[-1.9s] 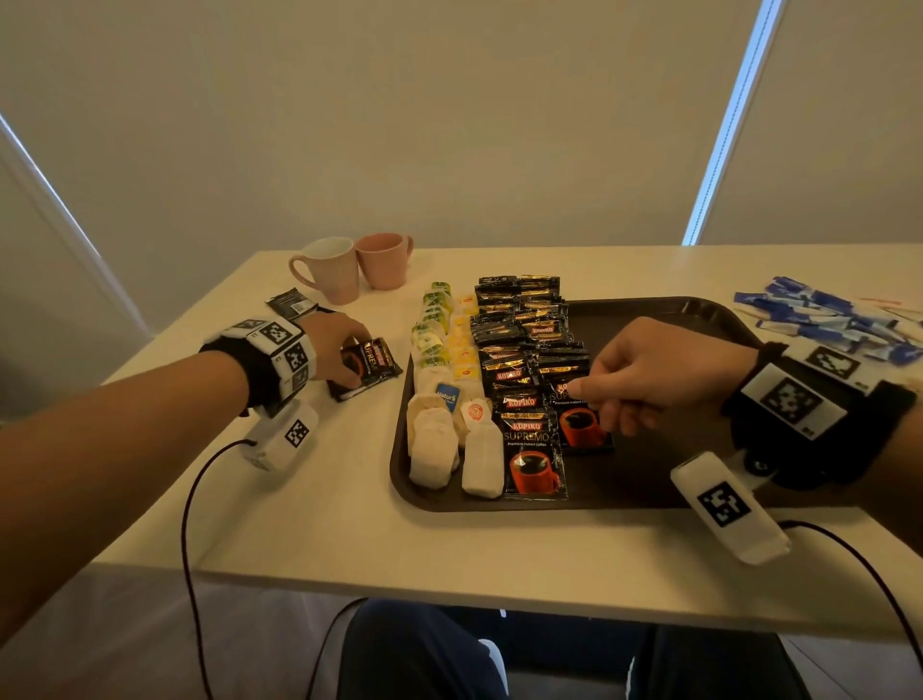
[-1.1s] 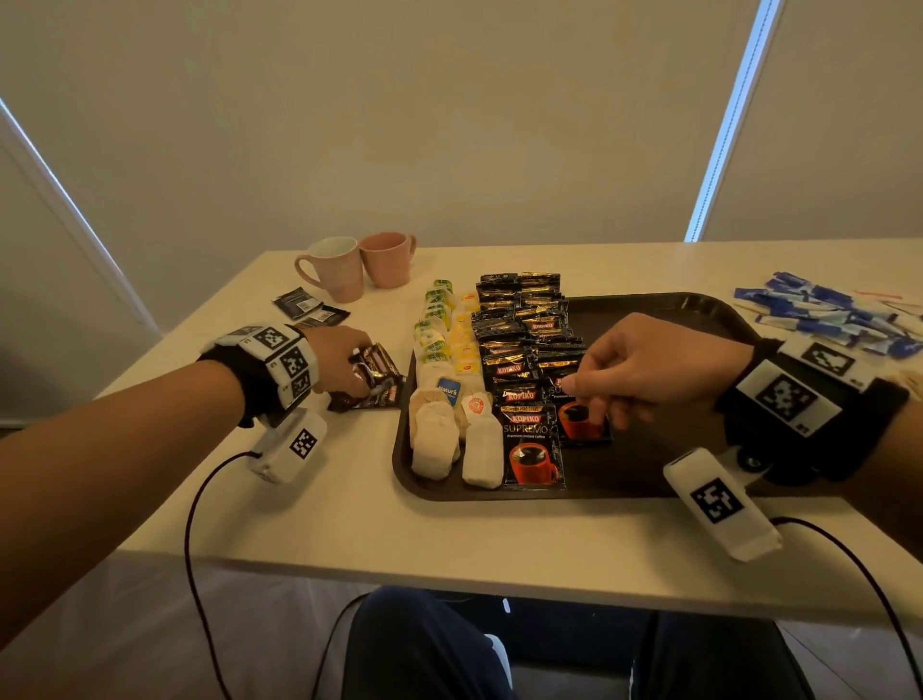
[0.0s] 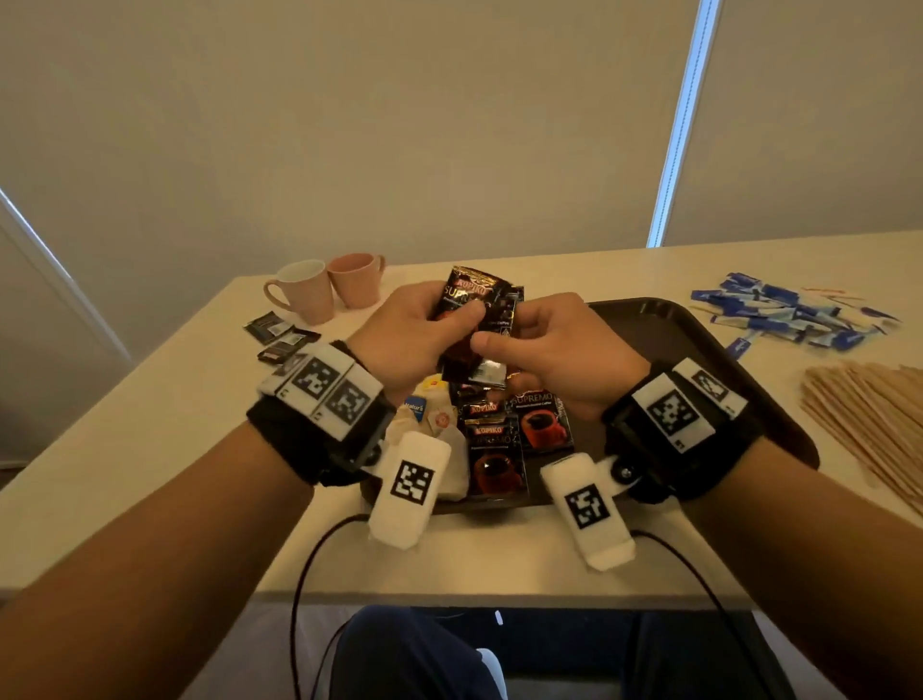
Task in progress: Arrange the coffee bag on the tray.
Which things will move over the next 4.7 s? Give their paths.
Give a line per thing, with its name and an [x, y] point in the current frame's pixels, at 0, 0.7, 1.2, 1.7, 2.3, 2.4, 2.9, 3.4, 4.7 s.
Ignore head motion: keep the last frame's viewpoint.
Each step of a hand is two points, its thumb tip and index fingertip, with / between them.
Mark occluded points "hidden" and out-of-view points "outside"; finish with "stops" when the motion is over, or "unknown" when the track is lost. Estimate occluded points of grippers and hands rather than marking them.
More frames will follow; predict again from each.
small stack of black coffee sachets: [479, 315] [514, 374] [521, 377] [561, 371] [541, 416] [540, 415] [544, 434] stops
black coffee sachet: [288, 346] [288, 346] [288, 346] [288, 346] [288, 346] [288, 346] [296, 340] [301, 337] [287, 372]
black coffee sachet with barcode: [268, 328] [268, 328] [268, 328] [268, 328] [268, 328] [268, 328] [268, 328] hidden [322, 347]
left hand: [477, 309]/[493, 304] [511, 370]/[528, 358] [504, 359]/[532, 357] [493, 363]/[485, 329] [452, 350]/[458, 336] [445, 349]/[451, 336] [360, 341]/[360, 335] [318, 359]/[269, 339] [308, 366]/[296, 345]
right hand: [476, 339]/[468, 334] [531, 367]/[539, 354] [528, 383]/[542, 340] [577, 380]/[576, 372] [550, 424]/[574, 420] [547, 423]/[569, 418] [554, 412]/[577, 421] [459, 427]/[486, 455] [467, 430]/[486, 452]

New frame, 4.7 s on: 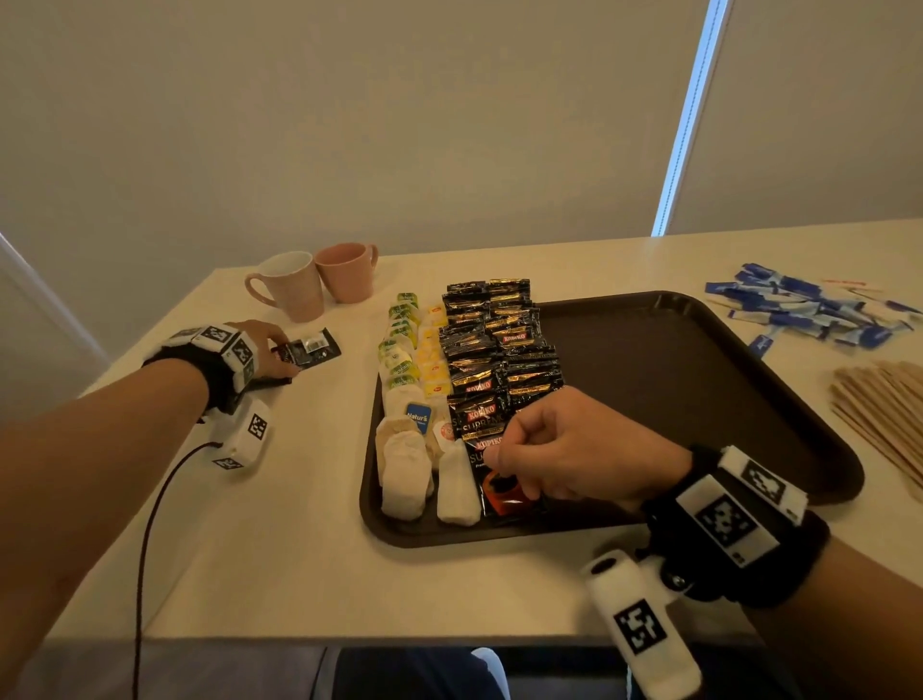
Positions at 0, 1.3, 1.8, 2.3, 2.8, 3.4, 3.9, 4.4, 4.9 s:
black coffee sachet: [274, 375] [548, 369] [564, 390] [538, 385] [590, 339] [554, 391] [574, 466] [557, 470] [556, 472]
black coffee sachet with barcode: [312, 348] [528, 431] [535, 422] [510, 419] [547, 388] [579, 416] hidden hidden hidden
left hand: [296, 368]/[283, 345] [526, 343]/[521, 355] [523, 345]/[534, 332] [507, 327]/[515, 340] [479, 353]/[485, 342] [525, 370]/[535, 343] [486, 346]/[495, 339] [358, 376]/[352, 372] [382, 410]/[379, 374]
right hand: [481, 450]/[501, 473] [543, 383]/[527, 345] [554, 365]/[531, 346] [550, 403]/[516, 390] [605, 342]/[577, 345] [565, 393]/[567, 394] [587, 470]/[606, 471] [573, 475]/[585, 476] [616, 525]/[606, 513]

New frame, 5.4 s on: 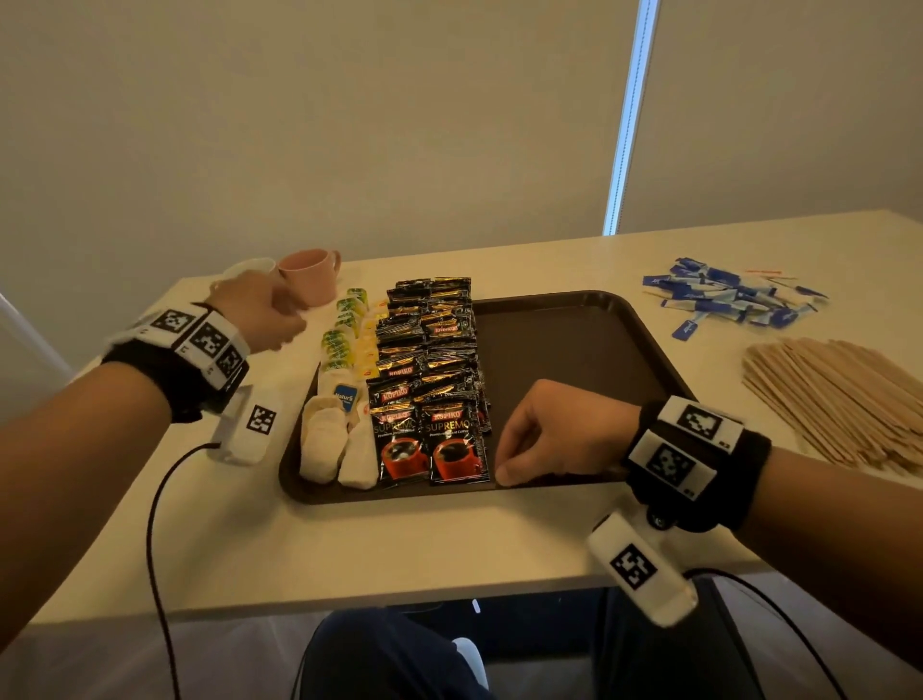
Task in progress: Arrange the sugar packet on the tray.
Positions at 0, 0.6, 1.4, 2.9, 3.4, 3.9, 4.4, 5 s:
bunch of blue and white sugar packets: [733, 294] [726, 288] [720, 283] [567, 292] [574, 306] [583, 293] [598, 309] [582, 311]
left hand: [306, 323]/[306, 310] [636, 272]/[647, 266] [641, 292]/[647, 288] [569, 261]/[568, 281] [587, 267]/[580, 299] [598, 276]/[592, 299] [624, 292]/[622, 306] [602, 290]/[613, 297]
right hand: [492, 473]/[494, 474] [653, 280]/[658, 283] [723, 300]/[728, 276] [579, 299]/[559, 281] [576, 298]/[574, 302] [592, 286]/[601, 278] [593, 240]/[598, 263] [635, 198]/[632, 212]

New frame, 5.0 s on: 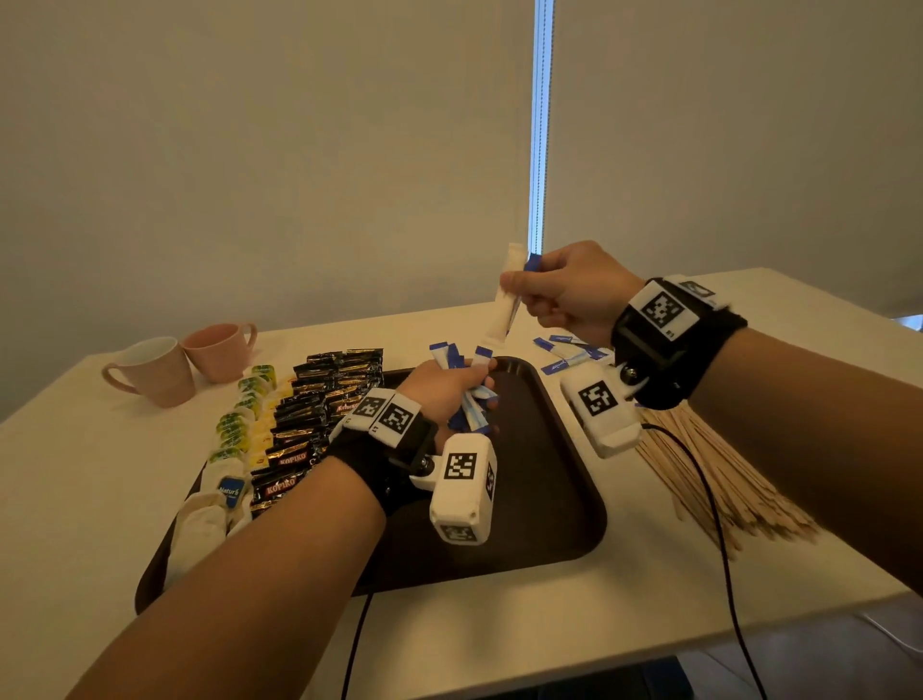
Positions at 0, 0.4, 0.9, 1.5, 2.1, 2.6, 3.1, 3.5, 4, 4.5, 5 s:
bunch of blue and white sugar packets: [464, 390] [471, 377] [475, 376] [530, 350] [511, 349] [497, 359] [477, 372] [441, 383] [408, 371] [388, 388] [366, 350]
handful of blue sugar packets: hidden hidden hidden [616, 343] [596, 343] [598, 341] [534, 285] [463, 352] [419, 353] [400, 373] [379, 337]
left hand: [487, 366]/[499, 371] [479, 337]/[489, 364] [495, 351]/[504, 371] [550, 329]/[560, 345] [528, 326]/[538, 346] [515, 335]/[526, 359] [496, 347]/[506, 368] [430, 337]/[457, 359] [437, 331]/[442, 370] [403, 348]/[409, 384] [385, 325]/[393, 325]
right hand: [505, 281]/[507, 293] [482, 355]/[495, 352] [521, 345]/[518, 352] [641, 360]/[671, 320] [586, 381]/[594, 330] [600, 362]/[607, 336] [536, 308]/[534, 286] [454, 372]/[443, 351] [412, 369]/[417, 312] [408, 387]/[406, 363] [397, 340]/[393, 326]

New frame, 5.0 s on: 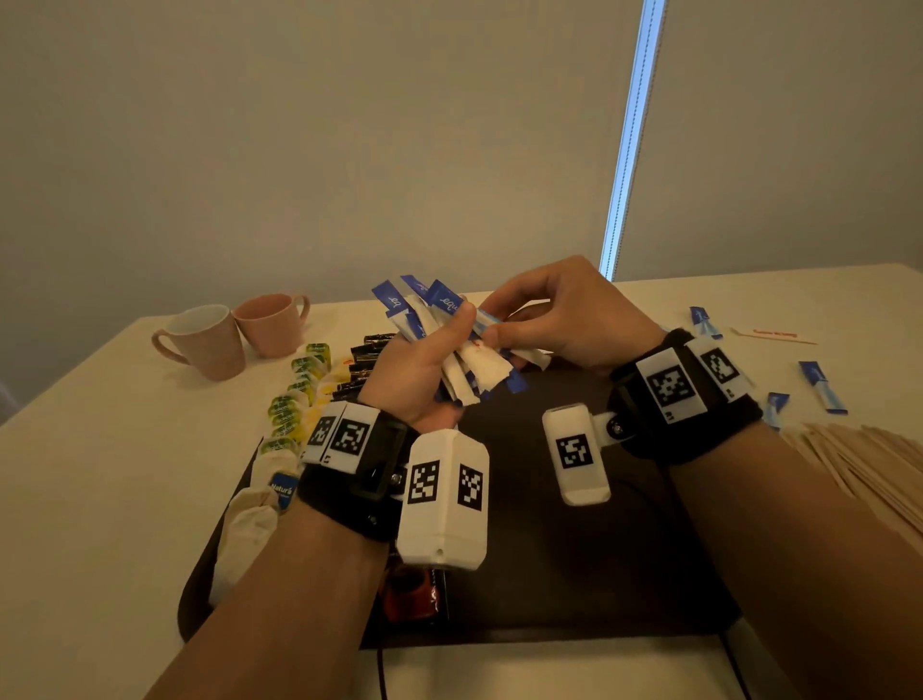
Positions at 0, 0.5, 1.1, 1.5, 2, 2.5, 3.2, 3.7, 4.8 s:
bunch of blue and white sugar packets: [446, 339] [428, 356] [429, 365] [381, 347] [373, 345] [377, 344] [382, 344] stops
handful of blue sugar packets: [461, 325] [444, 338] [444, 354] hidden hidden hidden hidden hidden hidden
pair of blue sugar packets: hidden [444, 321] [459, 321] [482, 363] [479, 375] [482, 390] [473, 391] [488, 388] [488, 388]
blue sugar packet: hidden [457, 452] [457, 452] [457, 452] [457, 452] [457, 452] [457, 452] [457, 452] [481, 426]
left hand: [473, 311]/[476, 311] [455, 338]/[453, 323] [455, 347]/[449, 334] [405, 323]/[412, 321] [400, 317]/[402, 321] [407, 317]/[409, 319] [410, 320]/[407, 319] [409, 321]/[405, 318] [416, 324]/[409, 320]
right hand: [485, 330]/[480, 313] [462, 340]/[461, 330] [467, 328]/[468, 326] [504, 367]/[507, 361] [501, 375]/[501, 367] [494, 385]/[496, 380] [472, 387]/[474, 368] [482, 432]/[465, 421] [495, 424]/[492, 411]

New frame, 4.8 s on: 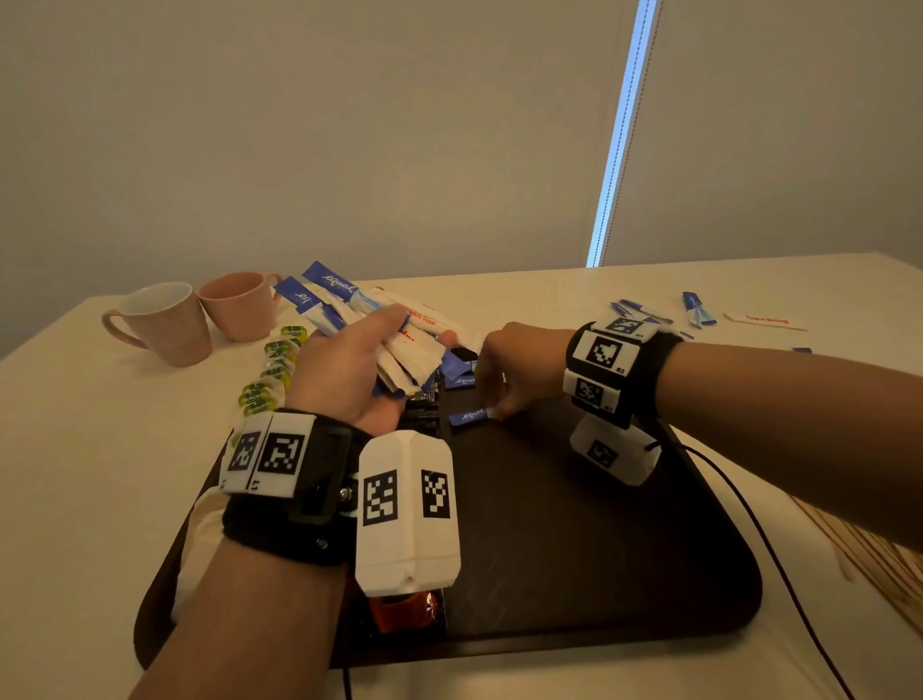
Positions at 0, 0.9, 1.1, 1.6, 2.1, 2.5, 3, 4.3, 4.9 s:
bunch of blue and white sugar packets: [372, 326] [383, 335] [390, 335] [393, 334] [401, 336] [388, 333] stops
blue sugar packet: [475, 416] [487, 385] stops
white sugar packet with red lettering: [431, 319] [500, 303] [591, 347] [596, 396] [612, 391] [612, 391] hidden hidden hidden
blue and white sugar packet: hidden hidden hidden hidden [481, 377] [487, 334] [514, 398] [534, 407] [516, 427]
left hand: [407, 303]/[398, 300] [421, 316]/[408, 302] [428, 315]/[415, 302] [433, 314]/[419, 298] [437, 312]/[423, 294] [415, 311]/[403, 291] stops
right hand: [489, 413]/[485, 399] [517, 312]/[529, 312] [586, 356]/[610, 346] [584, 391]/[592, 375] [480, 333]/[496, 368] [486, 341]/[483, 349] [517, 416]/[519, 393] [512, 410]/[517, 403] [517, 427]/[523, 409]

